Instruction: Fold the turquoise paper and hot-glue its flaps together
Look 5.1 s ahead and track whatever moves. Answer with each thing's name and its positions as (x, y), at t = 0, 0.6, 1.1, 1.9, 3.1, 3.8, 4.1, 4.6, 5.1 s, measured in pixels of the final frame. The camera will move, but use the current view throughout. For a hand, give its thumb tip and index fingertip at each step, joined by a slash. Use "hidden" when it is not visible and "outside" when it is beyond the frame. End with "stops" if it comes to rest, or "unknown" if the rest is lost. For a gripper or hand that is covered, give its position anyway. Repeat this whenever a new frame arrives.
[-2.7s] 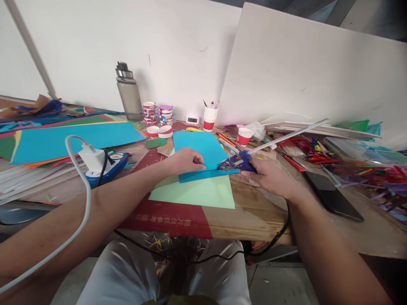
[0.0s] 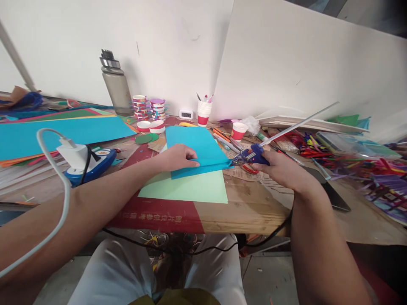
blue hot glue gun: (251, 156) (243, 157) (251, 156) (249, 156) (223, 157) (220, 161) (231, 159) (236, 159) (249, 157)
right hand: (251, 163)/(255, 165) (243, 165)/(244, 166) (253, 163)/(257, 166) (249, 164)/(253, 165) (225, 163)/(229, 163) (225, 167)/(228, 169) (233, 167)/(236, 168) (239, 166)/(241, 167) (252, 163)/(254, 166)

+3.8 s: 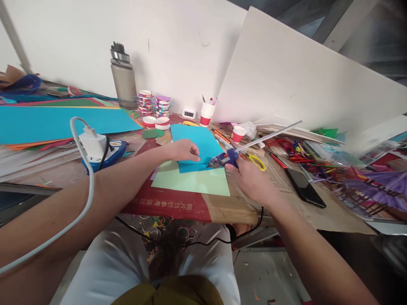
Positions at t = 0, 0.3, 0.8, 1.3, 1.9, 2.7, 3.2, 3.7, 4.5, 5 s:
blue hot glue gun: (226, 158) (235, 157) (239, 158) (249, 157) (246, 157) (248, 157) (279, 156) (264, 158) stops
left hand: (200, 161)/(196, 161) (201, 162)/(196, 161) (201, 161)/(196, 160) (200, 161)/(195, 160) (200, 161)/(195, 160) (201, 161)/(197, 160) (201, 165)/(201, 163) (201, 167)/(201, 164) (199, 171)/(205, 169) (197, 171)/(204, 171)
right hand: (230, 165)/(231, 167) (235, 165)/(237, 166) (241, 164)/(241, 165) (251, 163)/(252, 165) (247, 162)/(250, 162) (249, 162)/(248, 169) (274, 148)/(273, 156) (267, 150)/(271, 156) (226, 154)/(224, 159) (200, 156)/(197, 144)

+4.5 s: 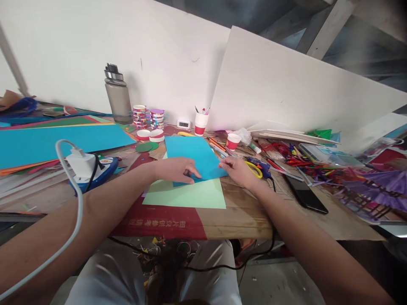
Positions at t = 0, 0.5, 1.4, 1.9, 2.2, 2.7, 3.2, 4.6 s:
turquoise paper sheet: (193, 158) (193, 157) (192, 158) (192, 159) (193, 158) (193, 159) (193, 151) (200, 146)
left hand: (193, 184)/(200, 181) (192, 184)/(199, 183) (189, 183)/(188, 186) (181, 183)/(186, 183) (179, 181)/(183, 182) (180, 181)/(183, 182) (189, 159)/(190, 157) (202, 162)/(205, 160)
right hand: (220, 163)/(218, 168) (195, 167)/(192, 154) (190, 170)/(188, 157) (196, 169)/(194, 157) (205, 160)/(202, 148) (219, 145)/(214, 135) (212, 162)/(207, 143) (228, 148)/(218, 134)

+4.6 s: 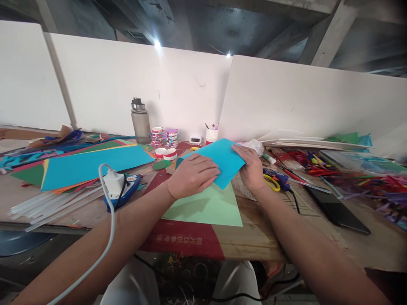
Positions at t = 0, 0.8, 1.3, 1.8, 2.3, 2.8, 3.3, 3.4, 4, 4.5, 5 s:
turquoise paper sheet: (213, 160) (203, 169) stops
blue hot glue gun: (277, 178) (277, 178) (282, 169) (285, 160) (251, 154) (253, 158) (249, 171) (247, 173) (240, 176) (243, 178) (247, 177)
left hand: (216, 177)/(219, 174) (217, 187)/(205, 186) (215, 185)/(209, 187) (216, 182)/(207, 185) (213, 184)/(212, 181) (220, 182)/(212, 186) (218, 181)/(210, 183) stops
right hand: (241, 161)/(230, 148) (237, 172)/(225, 166) unknown

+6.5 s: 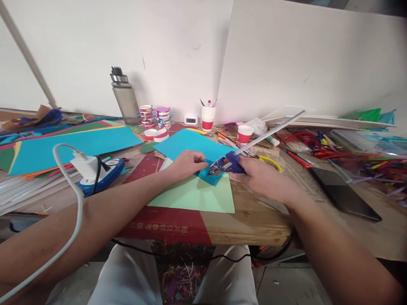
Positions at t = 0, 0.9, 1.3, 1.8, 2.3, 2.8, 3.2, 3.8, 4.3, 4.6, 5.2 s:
blue hot glue gun: (227, 164) (222, 166) (223, 165) (235, 166) (234, 166) (238, 164) (237, 161) (243, 159) (241, 161) (235, 162) (232, 163)
right hand: (234, 173)/(235, 172) (230, 175)/(231, 174) (230, 175)/(232, 173) (240, 176)/(240, 172) (238, 177)/(236, 173) (243, 173)/(243, 171) (244, 170)/(242, 166) (247, 168)/(249, 168) (245, 169)/(248, 169) (239, 171)/(241, 170) (237, 173)/(240, 172)

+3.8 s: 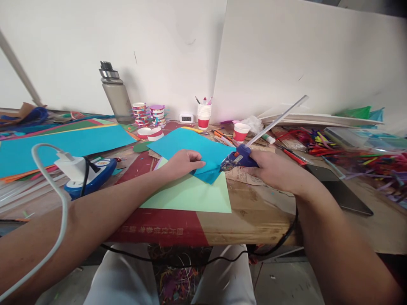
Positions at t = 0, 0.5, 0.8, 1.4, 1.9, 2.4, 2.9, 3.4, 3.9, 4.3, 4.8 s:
blue hot glue gun: (240, 158) (238, 159) (232, 161) (228, 162) (233, 166) (237, 162) (241, 157) (242, 156) (242, 155) (242, 154) (244, 152)
right hand: (244, 167)/(245, 166) (241, 168)/(244, 168) (235, 170)/(238, 169) (234, 172)/(237, 171) (236, 176)/(235, 172) (240, 171)/(243, 171) (245, 166)/(245, 164) (246, 165)/(248, 162) (247, 164)/(249, 162) (246, 162)/(250, 162) (249, 160)/(251, 157)

